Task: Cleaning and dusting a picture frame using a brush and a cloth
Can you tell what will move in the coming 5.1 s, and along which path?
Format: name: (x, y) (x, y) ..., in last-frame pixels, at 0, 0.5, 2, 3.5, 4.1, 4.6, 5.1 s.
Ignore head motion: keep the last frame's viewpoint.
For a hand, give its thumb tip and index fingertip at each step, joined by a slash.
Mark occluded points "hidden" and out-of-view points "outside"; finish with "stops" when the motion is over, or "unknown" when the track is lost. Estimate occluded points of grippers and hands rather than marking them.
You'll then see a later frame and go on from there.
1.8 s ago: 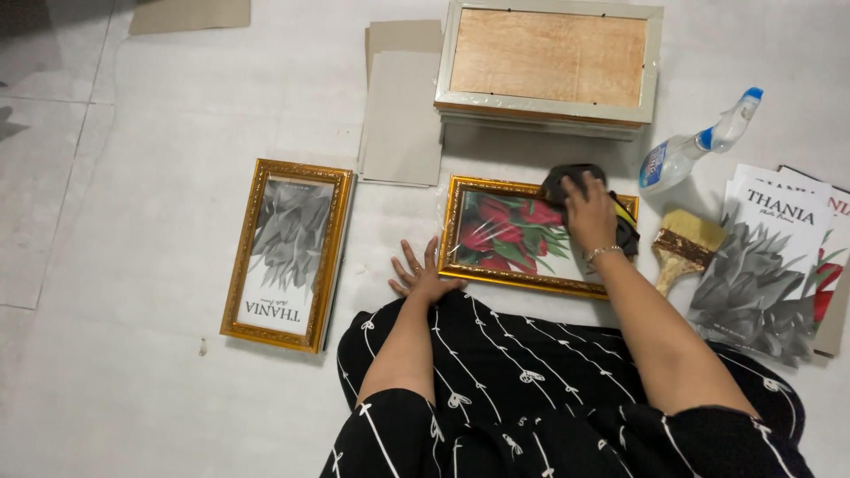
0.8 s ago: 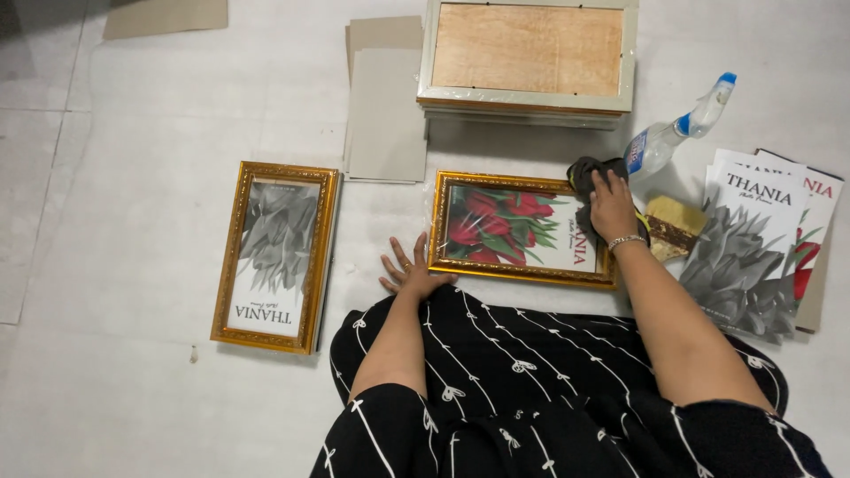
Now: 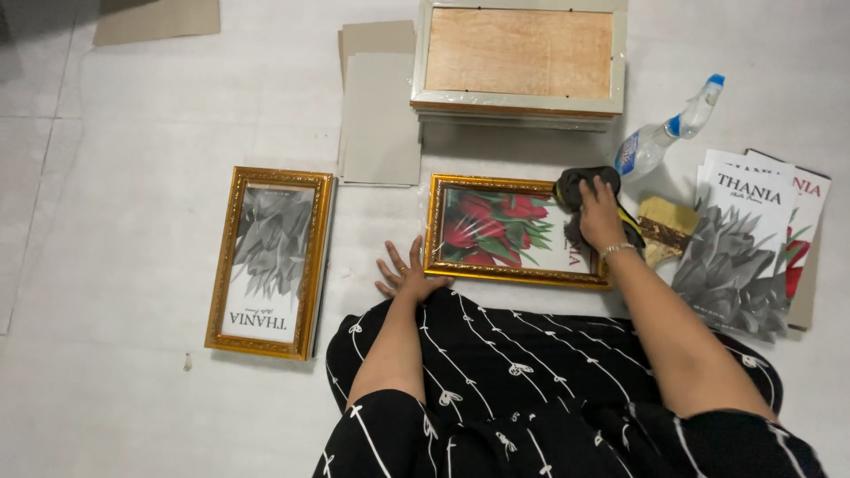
dark grey cloth with yellow trim: (594, 206) (537, 261) (470, 255) (572, 253) (527, 225) (537, 219) (483, 199)
right hand: (585, 207)/(582, 181) (530, 278)/(505, 262) (457, 278)/(436, 269) (552, 268)/(524, 244) (503, 228)/(492, 207) (505, 220)/(498, 198) (461, 192)/(455, 173)

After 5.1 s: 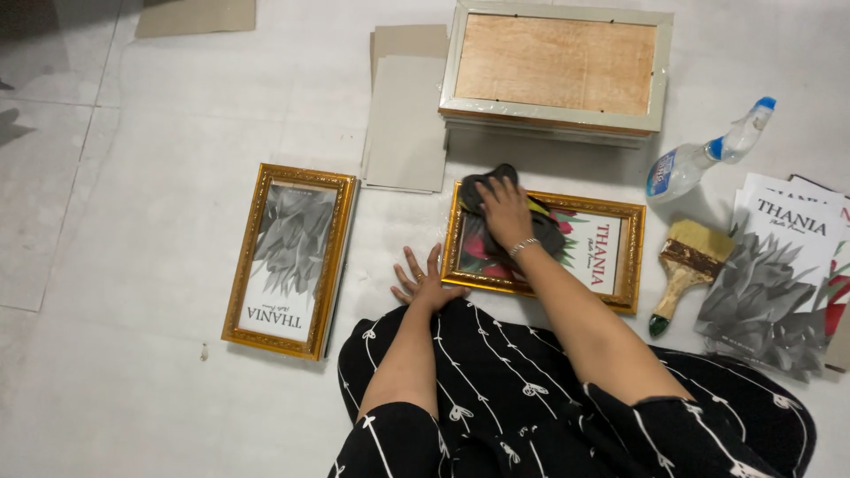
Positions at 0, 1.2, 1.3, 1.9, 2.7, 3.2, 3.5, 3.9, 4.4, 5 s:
dark grey cloth with yellow trim: (505, 212) (611, 238) (595, 234) (554, 216) (506, 210) (519, 256) (627, 263) (576, 262) (495, 259) (485, 250)
left hand: (467, 290)/(437, 244) (467, 293)/(435, 246) (468, 293)/(435, 246) (466, 291)/(434, 246) (467, 291)/(436, 245) (466, 289)/(435, 243) (465, 288)/(434, 242) (449, 273)/(439, 246) (510, 277)/(499, 256) (490, 262)/(485, 234)
right hand: (482, 204)/(477, 183) (589, 224)/(605, 198) (563, 222)/(571, 196) (522, 212)/(526, 185) (475, 207)/(470, 184) (493, 273)/(480, 248) (593, 262)/(602, 235) (546, 271)/(559, 244) (617, 292)/(611, 271) (606, 271)/(633, 247)

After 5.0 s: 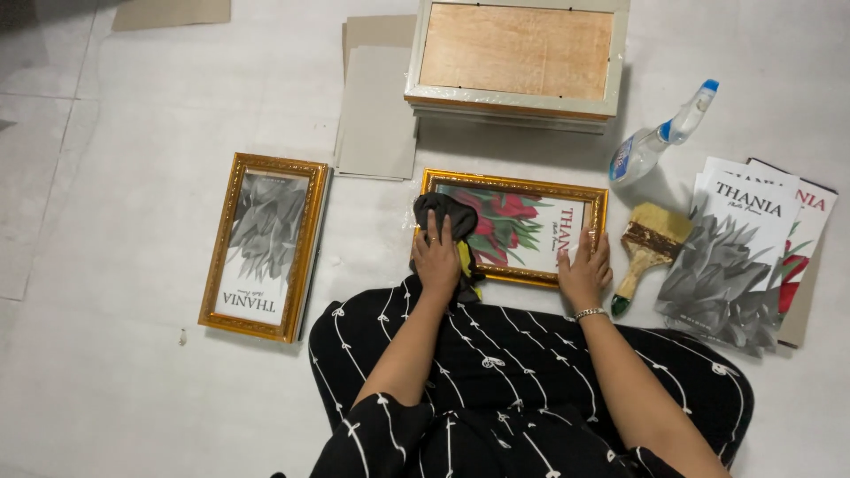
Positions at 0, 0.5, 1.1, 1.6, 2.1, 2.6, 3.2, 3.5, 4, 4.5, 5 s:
dark grey cloth with yellow trim: (448, 232) (444, 208) (449, 217) (477, 251) (474, 207) (510, 265) (541, 239) (538, 254) (555, 235) (441, 243) (530, 251)
left hand: (453, 244)/(447, 217) (455, 210)/(454, 179) (455, 216)/(461, 188) (484, 271)/(493, 253) (482, 209)/(491, 180) (514, 279)/(533, 265) (552, 259)/(570, 240) (545, 265)/(564, 252) (580, 255)/(593, 231) (447, 264)/(463, 246) (547, 267)/(568, 248)
right hand: (561, 251)/(584, 228) (570, 245)/(599, 224) (595, 242)/(602, 217) (598, 242)/(605, 213) (603, 241)/(612, 216) (601, 244)/(611, 214) (602, 245)/(610, 216) (600, 247)/(606, 215) (594, 242)/(607, 213) (605, 238)/(613, 207) (602, 239)/(609, 210)

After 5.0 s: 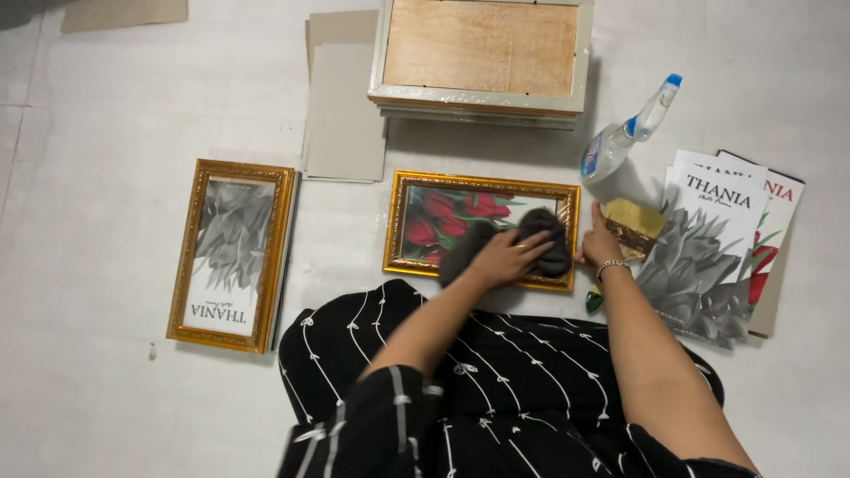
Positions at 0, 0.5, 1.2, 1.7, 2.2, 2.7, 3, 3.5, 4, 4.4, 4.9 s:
dark grey cloth with yellow trim: (514, 247) (455, 222) (541, 226) (417, 200) (526, 210) (476, 204) (404, 207) (538, 218) (467, 213) (449, 217) (524, 242)
left hand: (531, 263)/(552, 243) (463, 239)/(480, 217) (565, 242)/(582, 218) (426, 213)/(433, 186) (541, 221)/(560, 197) (485, 217)/(500, 182) (411, 201)/(404, 174) (545, 232)/(556, 200) (473, 227)/(482, 205) (467, 232)/(461, 208) (528, 264)/(543, 240)

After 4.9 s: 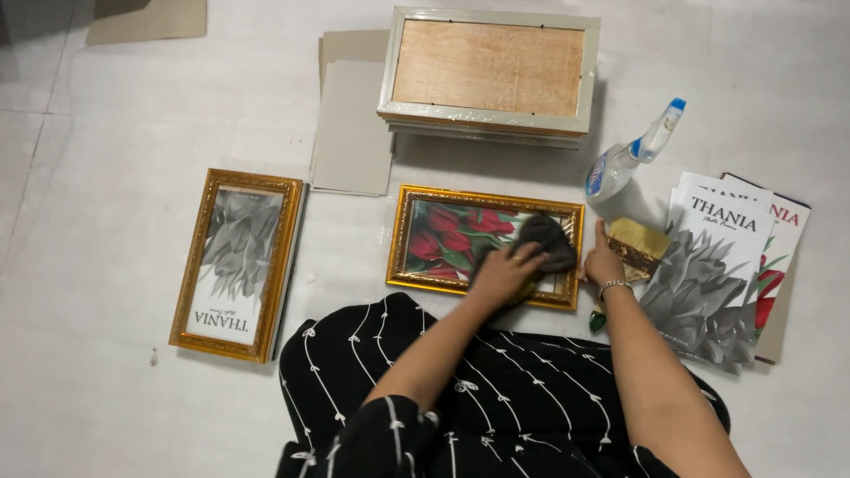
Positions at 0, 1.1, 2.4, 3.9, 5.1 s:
dark grey cloth with yellow trim: (529, 256) (523, 268) (474, 275) (481, 240) (562, 221)
left hand: (532, 279)/(547, 255) (528, 284)/(542, 271) (480, 286)/(506, 287) (510, 269)/(501, 227) (569, 242)/(589, 218)

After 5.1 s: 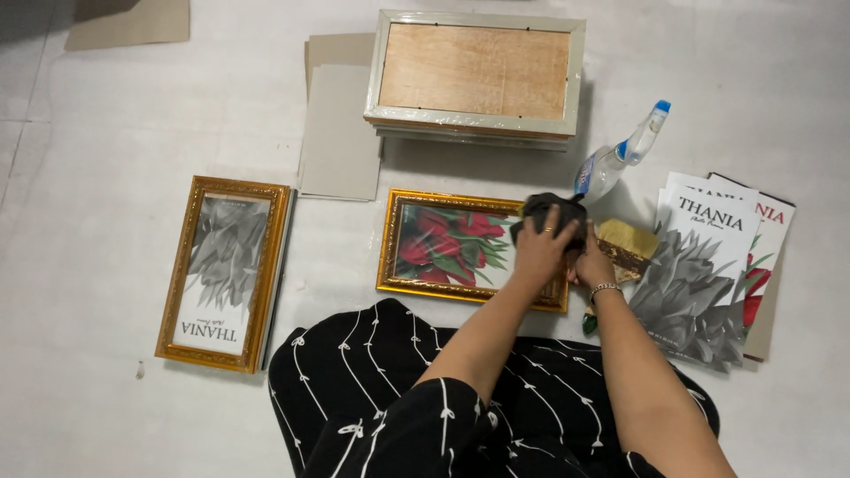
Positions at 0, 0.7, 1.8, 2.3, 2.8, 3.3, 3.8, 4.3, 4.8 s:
dark grey cloth with yellow trim: (550, 226) (416, 210) (437, 242) (526, 267) (428, 262) (557, 284) (546, 229) (515, 263) (466, 204)
left hand: (558, 246)/(576, 222) (439, 235)/(429, 201) (458, 274)/(455, 233) (521, 301)/(537, 277) (426, 294)/(439, 269) (554, 307)/(574, 297) (534, 245)/(559, 244) (508, 286)/(528, 273) (467, 228)/(482, 207)

